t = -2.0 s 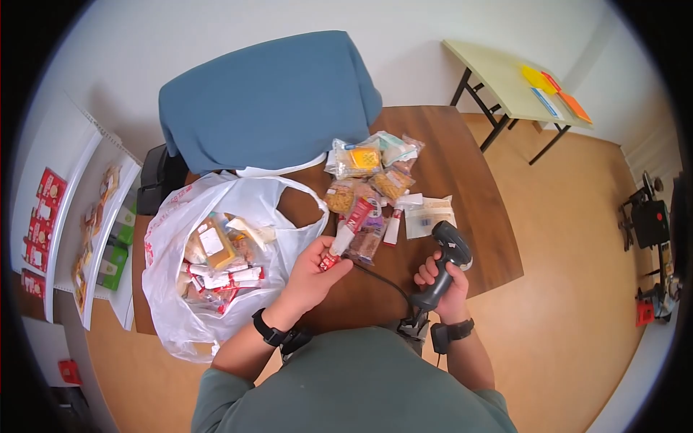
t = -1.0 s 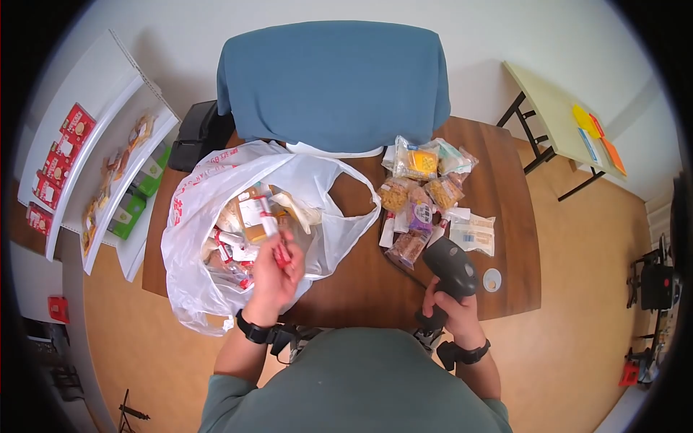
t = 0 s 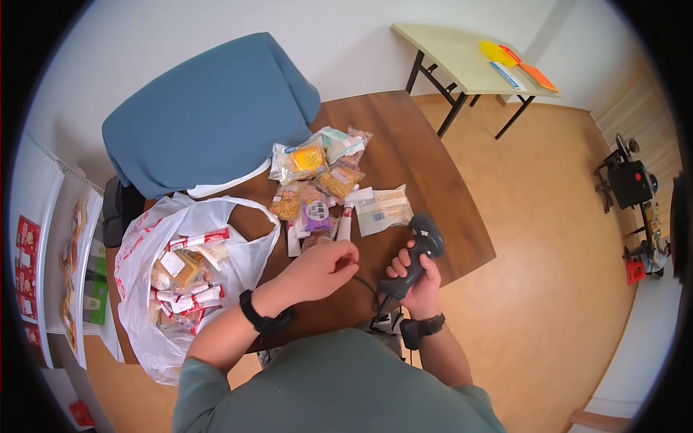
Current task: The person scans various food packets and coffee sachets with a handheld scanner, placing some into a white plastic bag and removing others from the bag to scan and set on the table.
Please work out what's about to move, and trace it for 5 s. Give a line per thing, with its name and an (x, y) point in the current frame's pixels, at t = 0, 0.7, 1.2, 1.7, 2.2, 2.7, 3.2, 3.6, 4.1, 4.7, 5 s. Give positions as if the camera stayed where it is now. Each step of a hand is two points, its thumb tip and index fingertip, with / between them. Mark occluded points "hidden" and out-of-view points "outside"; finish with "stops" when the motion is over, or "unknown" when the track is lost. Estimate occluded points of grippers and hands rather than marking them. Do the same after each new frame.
black handheld barcode scanner: (420, 249) (425, 248) (426, 249) (418, 247) (328, 267) (344, 255) (378, 247) (388, 252) (392, 253) (409, 251) (398, 256)
flat beige cracker packet: (383, 210) (385, 225) (379, 217) (297, 240) (269, 258) (163, 277) (189, 270) (167, 279) (161, 284) (181, 287) (181, 287)
left hand: (355, 267)/(352, 262) (394, 227)/(385, 191) (392, 208)/(374, 185) (271, 243)/(269, 224) (267, 278)/(262, 251) (179, 294)/(179, 282) (253, 273)/(250, 259) (224, 264)/(214, 253) (210, 257)/(200, 241) (250, 262)/(247, 257) (319, 295)/(327, 283)
right hand: (425, 256)/(413, 245) (430, 253)/(417, 244) (431, 255)/(419, 245) (423, 251)/(410, 243) (324, 294)/(319, 283) (336, 279)/(333, 260) (369, 265)/(366, 247) (380, 270)/(377, 252) (380, 271)/(378, 252) (399, 268)/(395, 251) (389, 274)/(386, 256)

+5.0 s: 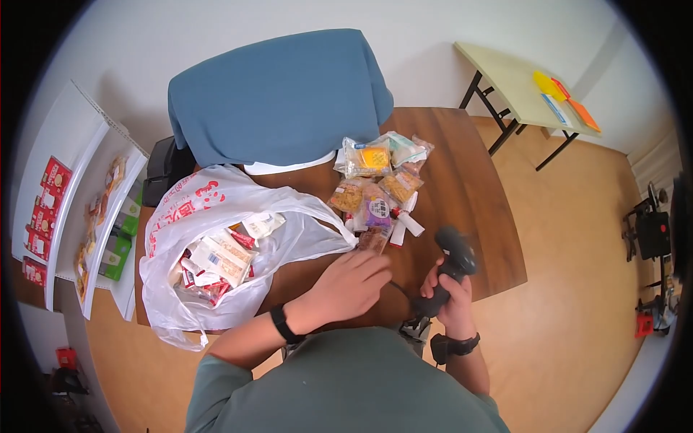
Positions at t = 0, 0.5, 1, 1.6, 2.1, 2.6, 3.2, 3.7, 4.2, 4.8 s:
black handheld barcode scanner: (453, 262) (451, 265) (409, 268) (409, 261) (443, 260) (469, 266) (461, 266) (458, 263) (460, 263) (464, 278)
flat beige cracker packet: (222, 257) (222, 257) (222, 257) (222, 257) (222, 257) (222, 257) (233, 254) (240, 263) stops
brown snack packet with purple label: (376, 207) (379, 198) (359, 218) (239, 265) (278, 247) (278, 247) (278, 247) (278, 247) (284, 264) (291, 262)
left hand: (374, 287)/(386, 276) (378, 221)/(391, 202) (330, 219)/(340, 208) (223, 265)/(231, 260) (257, 267)/(258, 267) (332, 278)/(330, 272) (281, 276)/(273, 248) (282, 289)/(293, 273) (300, 282)/(282, 254) (299, 269)/(281, 249)
right hand: (443, 277)/(441, 260) (440, 283)/(437, 266) (401, 293)/(396, 278) (401, 291)/(392, 268) (434, 287)/(425, 265) (463, 289)/(454, 268) (457, 288)/(445, 266) (456, 285)/(444, 263) (456, 285)/(446, 263) (461, 302)/(448, 277)

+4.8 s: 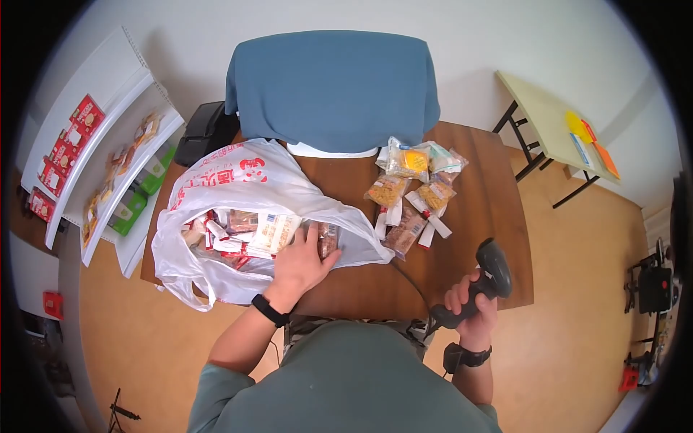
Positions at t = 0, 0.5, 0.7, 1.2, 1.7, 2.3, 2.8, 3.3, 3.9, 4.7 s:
black handheld barcode scanner: (489, 277) (463, 279) (464, 272) (467, 280) (449, 291) (400, 295) (406, 287) (465, 286) (482, 274) (422, 254)
brown snack packet with purple label: (326, 239) (317, 225) (314, 232) (313, 237) stops
clear packet of brown snack: (404, 232) (404, 232) (404, 232) (404, 232) (417, 244) (346, 246) (265, 218) (289, 229) stops
red and white coffee sachet: (381, 222) (381, 222) (381, 222) (381, 222) (381, 222) (381, 222) (381, 222) (381, 222) (391, 212) (343, 236)
left hand: (329, 250)/(315, 227) (313, 249)/(307, 219) (307, 252)/(309, 233) (415, 277)/(421, 257) (403, 265)/(404, 237) (323, 272)/(332, 244) (267, 239)/(270, 217) (389, 286)/(403, 278) (394, 248)/(393, 229) (323, 265)/(319, 251)
right hand: (484, 298)/(474, 276) (458, 291)/(450, 277) (466, 279)/(455, 267) (473, 293)/(458, 279) (444, 304)/(438, 292) (396, 315)/(391, 302) (393, 312)/(389, 297) (466, 295)/(455, 285) (481, 284)/(471, 273) (417, 278)/(410, 261)

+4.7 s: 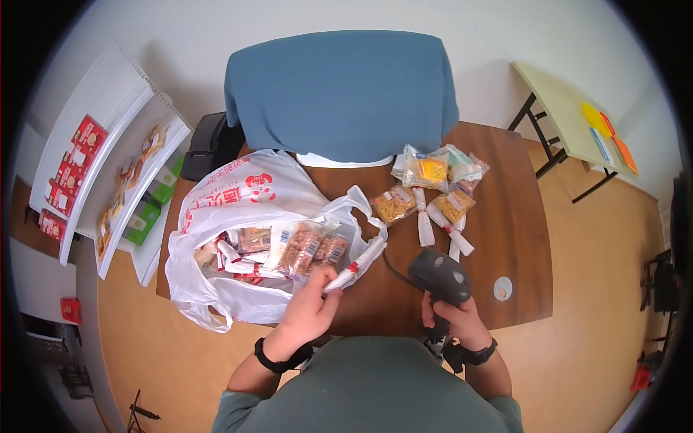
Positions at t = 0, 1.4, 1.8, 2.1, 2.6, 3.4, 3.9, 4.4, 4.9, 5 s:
black handheld barcode scanner: (440, 281) (476, 282) (460, 280) (452, 271) (447, 280) (449, 273) (489, 284) (486, 282) (467, 279) (470, 278)
red and white coffee sachet: (356, 266) (277, 238) (277, 238) (277, 238) (277, 238) (277, 238) hidden hidden hidden hidden
red and white coffee sachet: (423, 218) (417, 218) (391, 235) (389, 250) (381, 255) (243, 240) hidden hidden hidden hidden
red and white coffee sachet: (449, 229) (449, 229) (449, 229) (449, 229) (449, 229) (449, 229) (449, 229) (444, 242) (425, 241) (419, 243)
left hand: (337, 291)/(332, 277) (412, 254)/(408, 244) (374, 268)/(365, 268) (369, 281)/(353, 285) (365, 270)/(377, 265) (278, 255)/(269, 234) (428, 266)/(440, 246) (430, 245)/(434, 235) (411, 251)/(408, 246) (405, 254)/(402, 247)
right hand: (433, 307)/(427, 288) (466, 303)/(461, 286) (455, 301)/(447, 289) (449, 290)/(440, 282) (445, 303)/(431, 287) (447, 297)/(434, 283) (493, 286)/(479, 281) (491, 285)/(477, 280) (464, 291)/(454, 285) (468, 290)/(458, 283)

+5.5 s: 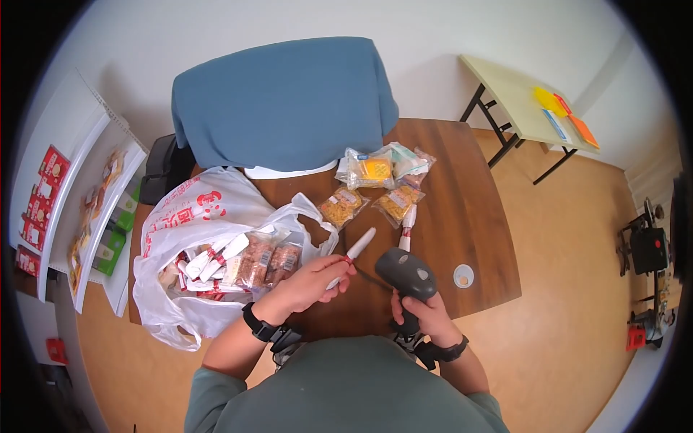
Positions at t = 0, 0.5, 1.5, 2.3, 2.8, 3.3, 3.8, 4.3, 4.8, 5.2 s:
black handheld barcode scanner: (406, 279) (402, 271) (443, 267) (446, 268) (396, 279) (416, 266) (438, 269) stops
red and white coffee sachet: (351, 258) (225, 277) hidden hidden hidden hidden hidden hidden hidden hidden
red and white coffee sachet: (407, 228) (407, 228) (407, 228) (407, 228) (407, 228) (407, 228) (407, 228) (409, 229) (398, 237) (324, 249)
clear packet of golden snack: (398, 201) (398, 201) (398, 201) (390, 218) (351, 244) (249, 268) (194, 259) stops
left hand: (345, 262)/(351, 272) (221, 276)/(231, 271) (385, 280)/(386, 261) (377, 218)/(373, 211) (325, 240)/(348, 250) (231, 275)/(263, 270) (336, 295)/(340, 287) (397, 255)/(398, 233) (376, 249)/(373, 245) (326, 274)/(326, 280)
right hand: (404, 300)/(395, 289) (401, 290)/(391, 279) (453, 272)/(435, 267) (454, 274)/(436, 268) (395, 298)/(387, 290) (415, 285)/(403, 271) (442, 277)/(425, 269) (454, 273)/(436, 270) (444, 273)/(426, 272) (450, 272)/(431, 270)

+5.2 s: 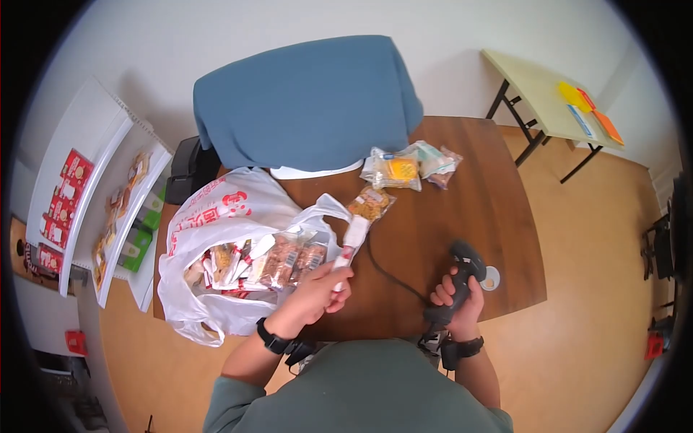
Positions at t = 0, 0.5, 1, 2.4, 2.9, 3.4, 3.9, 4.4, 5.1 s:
black handheld barcode scanner: (465, 271) (463, 270) (465, 269) (422, 295) (433, 280) (451, 288) (457, 285) (463, 276) (461, 274)
red and white coffee sachet: (349, 249) (222, 258) hidden hidden hidden hidden hidden hidden hidden
clear packet of golden snack: (370, 202) (370, 202) (370, 202) (328, 274) (251, 249) (270, 215) stops
clear cake packet with yellow label: (397, 169) (397, 169) (397, 169) (397, 169) (397, 169) (397, 169) (397, 169) (409, 201) (420, 210)
left hand: (350, 274)/(351, 281) (222, 260)/(233, 253) (388, 268)/(389, 252) (313, 273)/(333, 264) (228, 245)/(255, 235) (236, 229)/(246, 229) (294, 233)/(297, 234) (410, 242)/(413, 231) (431, 212)/(427, 201)
right hand: (475, 275)/(456, 272) (472, 276)/(456, 270) (473, 277)/(456, 270) (422, 323)/(404, 304) (436, 308)/(419, 288) (452, 315)/(436, 295) (461, 306)/(444, 291) (470, 286)/(452, 278) (469, 286)/(451, 278)

